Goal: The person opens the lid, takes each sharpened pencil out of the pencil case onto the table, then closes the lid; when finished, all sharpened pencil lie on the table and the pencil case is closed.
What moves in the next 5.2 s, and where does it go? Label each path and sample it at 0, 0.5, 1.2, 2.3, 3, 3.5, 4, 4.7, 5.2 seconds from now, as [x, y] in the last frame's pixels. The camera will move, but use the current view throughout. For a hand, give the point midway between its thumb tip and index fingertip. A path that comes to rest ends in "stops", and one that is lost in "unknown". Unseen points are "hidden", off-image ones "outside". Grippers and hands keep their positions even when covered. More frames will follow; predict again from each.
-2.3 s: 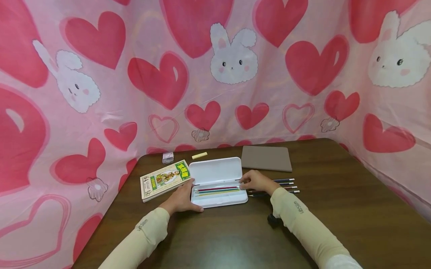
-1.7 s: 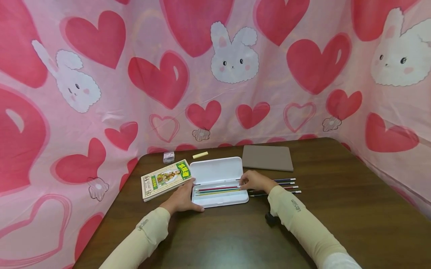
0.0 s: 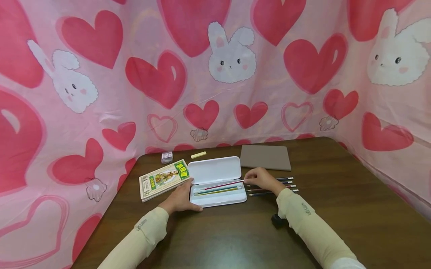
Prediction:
red pencil: [224, 185] [233, 183] [248, 183] [268, 186] [273, 192] [273, 194] [272, 195] [266, 192] [266, 192]
right hand: [245, 184] [254, 183] [270, 183] [291, 186] [299, 192] [299, 194] [300, 196] [278, 185] [257, 181]

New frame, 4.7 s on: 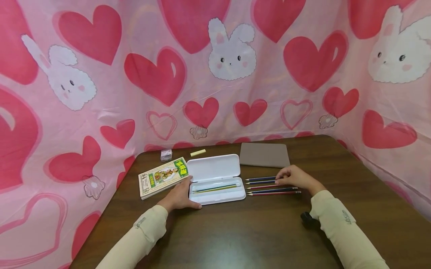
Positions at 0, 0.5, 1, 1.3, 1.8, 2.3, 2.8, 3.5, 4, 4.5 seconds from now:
teal green pencil: [216, 188] [216, 188] [216, 188] [216, 188] [216, 188] [217, 187] [217, 186] [222, 183] [236, 180] [246, 180]
right hand: [278, 184] [257, 180] [243, 181] [240, 184] [238, 187] [238, 187] [237, 186] [244, 181] [258, 179] [270, 180]

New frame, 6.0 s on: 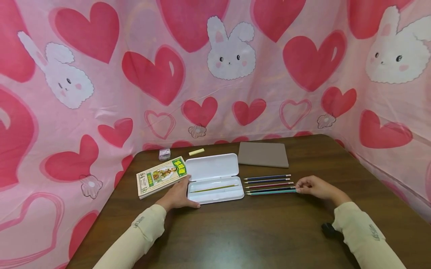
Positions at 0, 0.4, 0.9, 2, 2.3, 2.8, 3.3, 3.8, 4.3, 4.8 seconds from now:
right hand: [299, 193] [300, 196] [299, 198] [265, 184] [254, 180] [241, 182] [237, 185] [236, 187] [236, 185] [244, 183]

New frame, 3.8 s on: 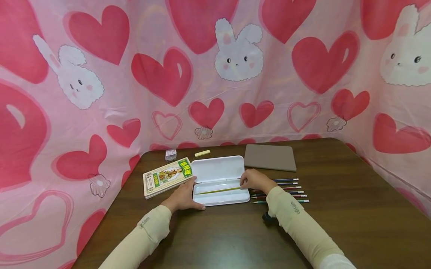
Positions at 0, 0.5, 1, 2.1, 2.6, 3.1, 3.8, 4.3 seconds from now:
yellow pencil: [221, 191] [221, 188] [227, 186] [253, 190] [267, 198] [279, 205] [280, 210] [265, 209]
right hand: [241, 190] [242, 187] [250, 186] [280, 191] [294, 198] [307, 203] [309, 208] [290, 195]

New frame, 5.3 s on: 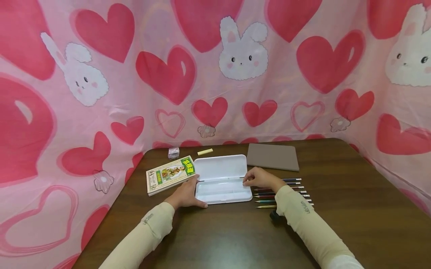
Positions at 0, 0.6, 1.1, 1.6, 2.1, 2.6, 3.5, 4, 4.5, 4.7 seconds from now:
light blue pencil: [224, 185] [224, 185] [224, 184] [224, 185] [234, 184] [253, 186] [278, 200] [284, 206] [284, 210] [284, 211]
right hand: [244, 187] [245, 192] [245, 192] [245, 185] [257, 183] [276, 185] [305, 199] [311, 207] [312, 210] [312, 211]

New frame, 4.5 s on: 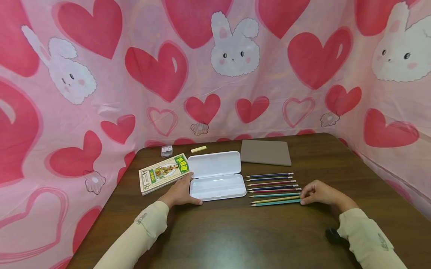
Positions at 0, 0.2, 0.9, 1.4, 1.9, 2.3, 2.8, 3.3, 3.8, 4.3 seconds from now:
white hinged pencil case: [216, 176] [216, 176] [216, 176] [216, 176] [216, 176] [216, 176] [217, 176] [217, 178] [216, 186] [217, 186]
light blue pencil: [277, 203] [277, 204] [263, 206] stops
right hand: [304, 204] [305, 205] [295, 196] [271, 183] [255, 173] [243, 164] [234, 157] [234, 162] [233, 174] [233, 187]

